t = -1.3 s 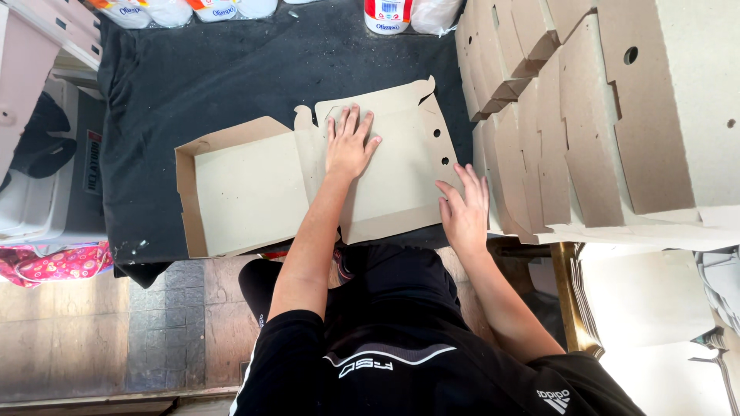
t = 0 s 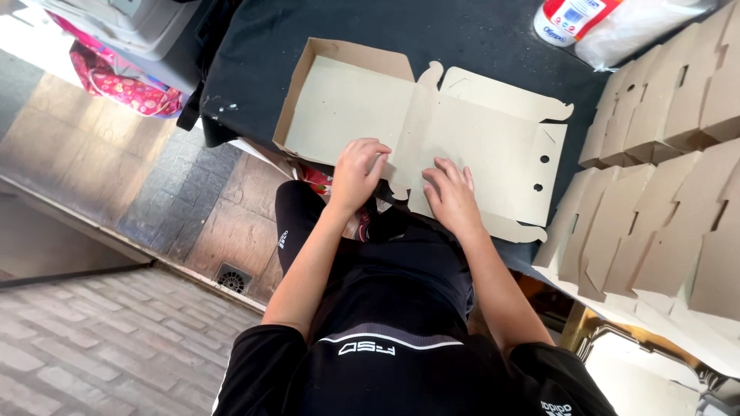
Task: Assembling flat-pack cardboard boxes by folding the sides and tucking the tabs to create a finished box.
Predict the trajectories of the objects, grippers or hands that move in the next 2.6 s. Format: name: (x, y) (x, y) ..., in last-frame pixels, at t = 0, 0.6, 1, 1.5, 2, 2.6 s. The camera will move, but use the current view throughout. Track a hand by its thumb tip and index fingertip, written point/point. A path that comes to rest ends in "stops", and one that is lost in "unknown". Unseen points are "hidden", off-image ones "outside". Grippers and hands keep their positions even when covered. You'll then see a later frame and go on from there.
left hand: (384, 157)/(389, 153) (295, 148)/(295, 153) (303, 148)/(301, 155) (305, 149)/(307, 146) (325, 77)/(327, 53) (323, 53)/(325, 49)
right hand: (424, 186)/(423, 175) (358, 156)/(354, 146) (357, 147)/(353, 138) (356, 144)/(353, 140) (346, 156)/(353, 141) (348, 155)/(355, 141)

